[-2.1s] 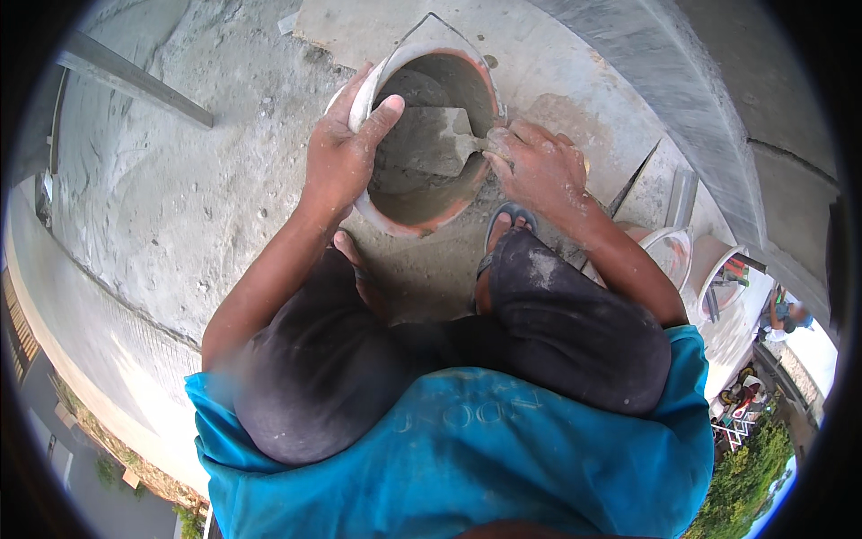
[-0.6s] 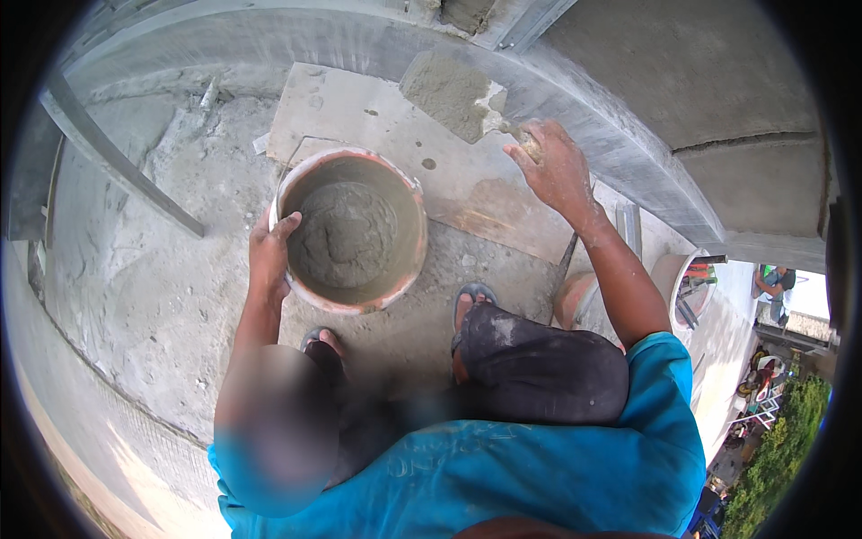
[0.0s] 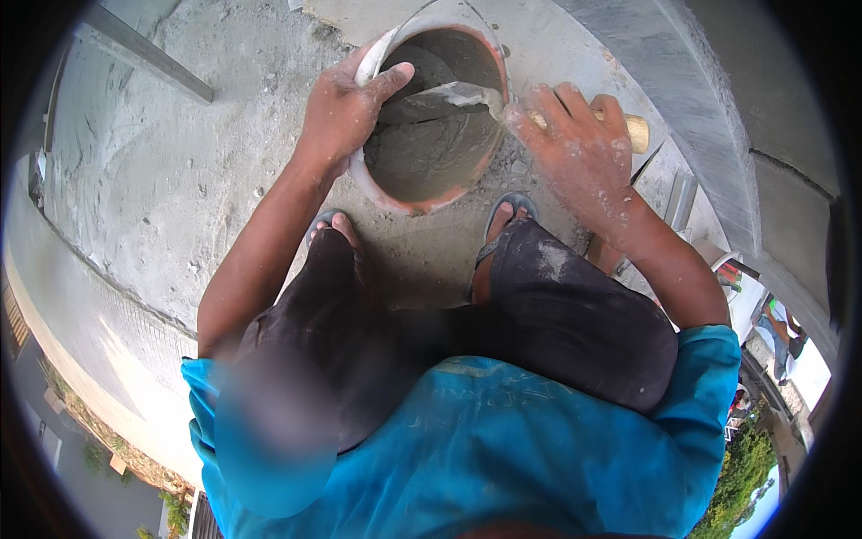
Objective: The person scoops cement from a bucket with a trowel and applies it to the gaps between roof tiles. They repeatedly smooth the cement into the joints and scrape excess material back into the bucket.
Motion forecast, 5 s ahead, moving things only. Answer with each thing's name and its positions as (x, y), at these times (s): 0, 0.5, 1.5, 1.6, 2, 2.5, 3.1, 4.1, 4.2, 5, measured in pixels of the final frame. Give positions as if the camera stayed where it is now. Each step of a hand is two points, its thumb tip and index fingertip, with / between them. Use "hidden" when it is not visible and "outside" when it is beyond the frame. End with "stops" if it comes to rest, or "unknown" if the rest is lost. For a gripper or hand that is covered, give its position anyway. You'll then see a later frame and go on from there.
white and orange cement bucket: (426, 117) (435, 121) (381, 105) (384, 106) (403, 108) (423, 105) (401, 139) stops
wooden-handled trowel: (492, 105) (490, 137) outside hidden (531, 106) (457, 139) (523, 91) (518, 138) (518, 138) (690, 151)
left hand: (408, 72)/(393, 49) (415, 75)/(397, 52) (307, 76)/(309, 67) (307, 76)/(310, 66) (358, 66)/(354, 51) (372, 57)/(367, 48) (272, 51)/(256, 35) unknown
right hand: (531, 135)/(518, 116) (535, 147)/(541, 127) (749, 37)/(738, 49) unknown

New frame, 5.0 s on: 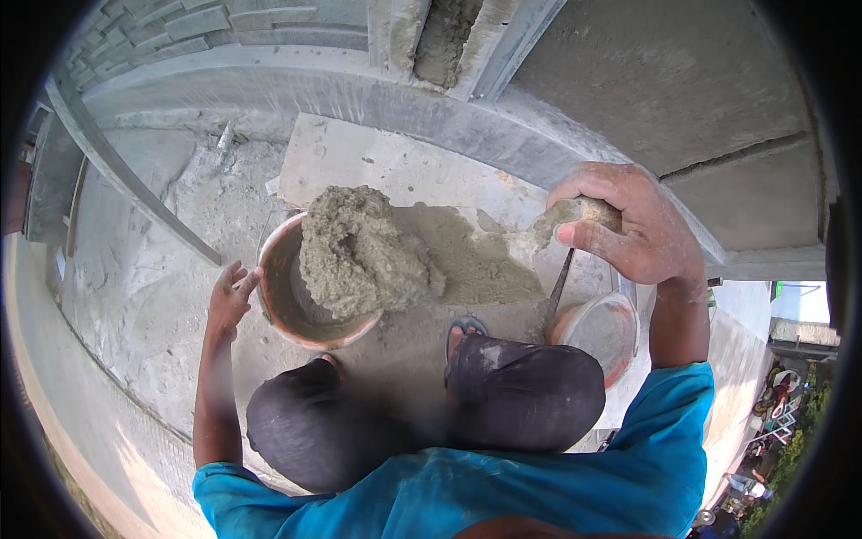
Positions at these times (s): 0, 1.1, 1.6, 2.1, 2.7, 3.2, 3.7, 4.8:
white and orange cement bucket: (312, 290) (333, 268) (323, 296) (341, 268) (381, 236) (379, 227) (380, 231) (365, 254)
wooden-handled trowel: (488, 249) (463, 103) (464, 73) (497, 166) (487, 257) (440, 234) (569, 87) (463, 224)
left hand: (259, 271)/(245, 268) (272, 305)/(274, 282) (275, 351)/(272, 310) (294, 319)/(289, 276) (340, 284)/(324, 235) (338, 279)/(320, 231) (332, 283)/(320, 238) (329, 282)/(312, 234)
right hand: (555, 238)/(560, 208) (491, 139)/(503, 113) (496, 107)/(511, 89) (573, 196)/(576, 167) (552, 261)/(556, 233) (492, 248)/(495, 229) (620, 98)/(609, 111) (553, 244)/(572, 204)

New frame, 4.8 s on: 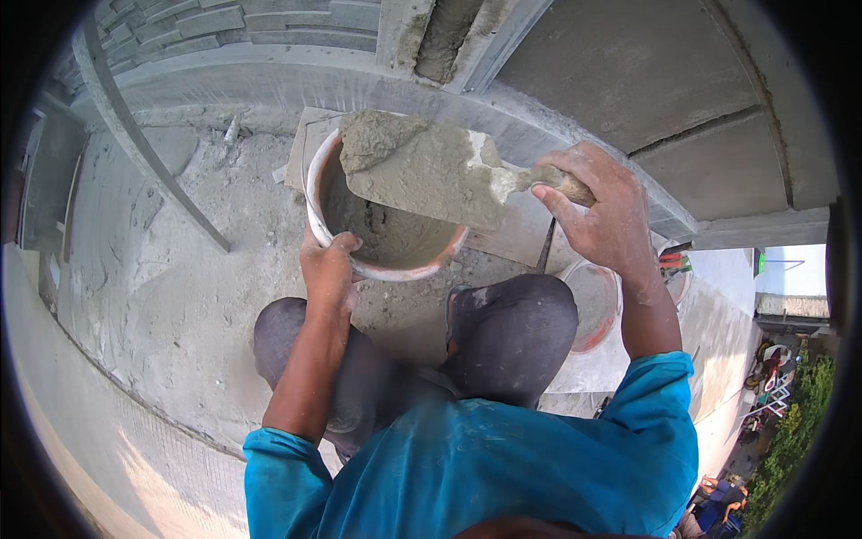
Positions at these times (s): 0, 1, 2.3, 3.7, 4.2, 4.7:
white and orange cement bucket: (385, 216) (409, 201) (613, 12) hidden hidden hidden
wooden-handled trowel: (471, 178) (443, 175) (713, 116) hidden hidden hidden
left hand: (355, 240)/(336, 203) (374, 242)/(356, 199) (680, 258)/(354, 54) unknown
right hand: (537, 188)/(549, 160) (473, 186)/(478, 167) (771, 166)/(749, 122) unknown

